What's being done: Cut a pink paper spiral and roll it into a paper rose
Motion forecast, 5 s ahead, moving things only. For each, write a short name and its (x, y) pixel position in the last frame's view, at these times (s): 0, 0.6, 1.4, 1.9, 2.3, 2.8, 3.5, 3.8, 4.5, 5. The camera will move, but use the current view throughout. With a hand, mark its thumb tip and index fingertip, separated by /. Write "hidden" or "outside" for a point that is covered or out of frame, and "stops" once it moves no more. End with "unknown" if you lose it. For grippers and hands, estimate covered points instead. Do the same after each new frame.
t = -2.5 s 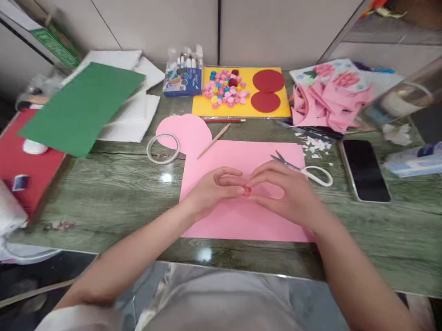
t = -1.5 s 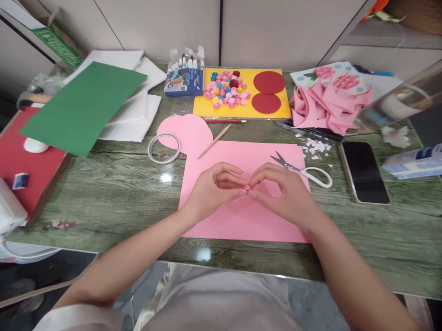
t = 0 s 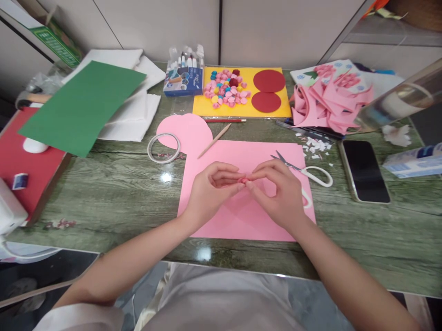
left hand: (246, 187)/(236, 173) (243, 189)/(247, 180) (241, 198)/(253, 188) (239, 196)/(243, 193) (240, 198)/(251, 193) (238, 198)/(250, 195) (241, 181)/(235, 167) (240, 180)/(233, 170) (240, 180)/(233, 172) (240, 181)/(235, 173)
right hand: (249, 182)/(249, 183) (254, 187)/(251, 186) (253, 188)/(254, 190) (253, 187)/(257, 188) (254, 185)/(257, 186) (253, 188)/(257, 186) (253, 189)/(253, 185) (251, 191)/(251, 189) stops

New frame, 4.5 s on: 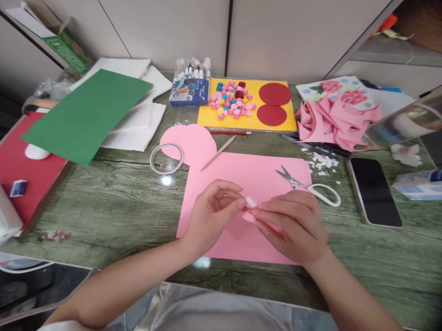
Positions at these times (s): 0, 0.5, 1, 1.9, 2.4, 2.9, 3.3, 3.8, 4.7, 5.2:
left hand: (247, 203)/(240, 194) (246, 204)/(241, 194) (244, 206)/(241, 191) (255, 217)/(246, 187) (256, 219)/(246, 190) (257, 217)/(247, 194) (257, 218)/(247, 194) (258, 218)/(248, 195) (256, 215)/(246, 190) (248, 214)/(249, 197)
right hand: (254, 212)/(256, 214) (255, 212)/(257, 214) (255, 213)/(257, 213) (258, 209)/(262, 208) (258, 208)/(260, 210) (259, 207)/(257, 210) (255, 208)/(252, 210) (254, 210)/(252, 211) (259, 206)/(253, 203) (255, 206)/(252, 205)

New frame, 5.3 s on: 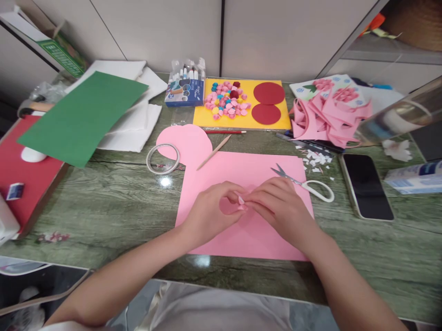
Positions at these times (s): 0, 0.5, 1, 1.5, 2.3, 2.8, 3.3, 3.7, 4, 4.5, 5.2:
left hand: (241, 211)/(243, 195) (239, 210)/(244, 195) (238, 211)/(244, 197) (239, 210)/(242, 196) (242, 213)/(242, 194) (244, 216)/(243, 195) (246, 214)/(241, 192) (246, 210)/(236, 186) (249, 214)/(239, 190) (240, 199)/(236, 201) (240, 199)/(235, 205)
right hand: (248, 204)/(246, 203) (248, 206)/(246, 204) (249, 206)/(245, 205) (249, 205)/(245, 205) (252, 197)/(254, 200) (333, 161)/(329, 142) (321, 159)/(319, 149) (253, 210)/(258, 224) (253, 214)/(257, 228) (257, 211)/(258, 225) (253, 216)/(257, 229)

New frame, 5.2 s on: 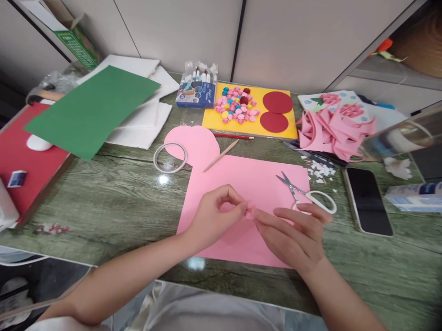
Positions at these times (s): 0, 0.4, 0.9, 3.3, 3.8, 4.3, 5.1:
small pink paper rose: (249, 211) (250, 211) (253, 211) (246, 200) (252, 205) (247, 196) (252, 198)
left hand: (250, 205)/(244, 209) (251, 205)/(246, 210) (251, 208)/(253, 209) (248, 198)/(247, 202) (256, 210)/(253, 208) (254, 201)/(253, 202) (256, 210)/(255, 201)
right hand: (263, 222)/(266, 235) (262, 216)/(266, 230) (259, 211)/(267, 220) unknown

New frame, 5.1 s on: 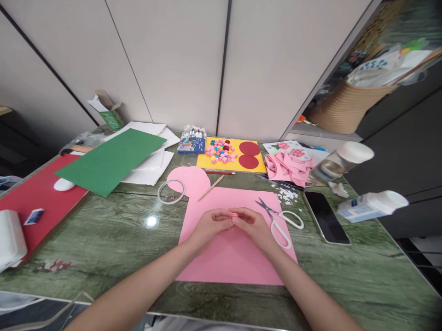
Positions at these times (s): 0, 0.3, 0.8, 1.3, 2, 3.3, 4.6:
pointed wooden stick: (211, 188) (211, 188) (211, 188) (211, 188) (211, 188) (211, 188) (262, 241)
left hand: (237, 222)/(237, 218) (237, 226)/(237, 218) (235, 220)/(236, 222) (232, 217)/(238, 219) (230, 222)/(237, 220) (233, 218)/(234, 220) (228, 214)/(228, 212)
right hand: (233, 218)/(229, 212) (233, 216)/(228, 214) (231, 218)/(231, 214) (234, 218)/(231, 213) (234, 221)/(227, 218) (215, 186)/(208, 184) (242, 228)/(238, 228)

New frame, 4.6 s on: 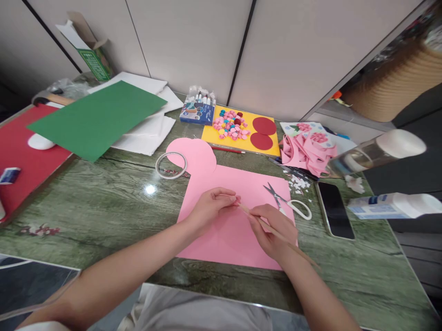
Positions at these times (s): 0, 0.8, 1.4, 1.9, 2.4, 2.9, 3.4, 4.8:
pointed wooden stick: (278, 235) (264, 245) (260, 244) (262, 249) (254, 243) (264, 248) (247, 241) (262, 271)
left hand: (237, 198)/(236, 195) (239, 200)/(237, 196) (240, 203)/(236, 196) (244, 209)/(238, 202) (239, 202)/(234, 197) (243, 207)/(237, 201) (237, 200)/(231, 194) (243, 208)/(236, 203)
right hand: (253, 216)/(249, 217) (246, 218)/(242, 218) (243, 218)/(243, 213) (242, 217)/(254, 233) (242, 218)/(238, 214) (239, 217)/(256, 232) (243, 221)/(235, 216) (243, 232)/(255, 246)

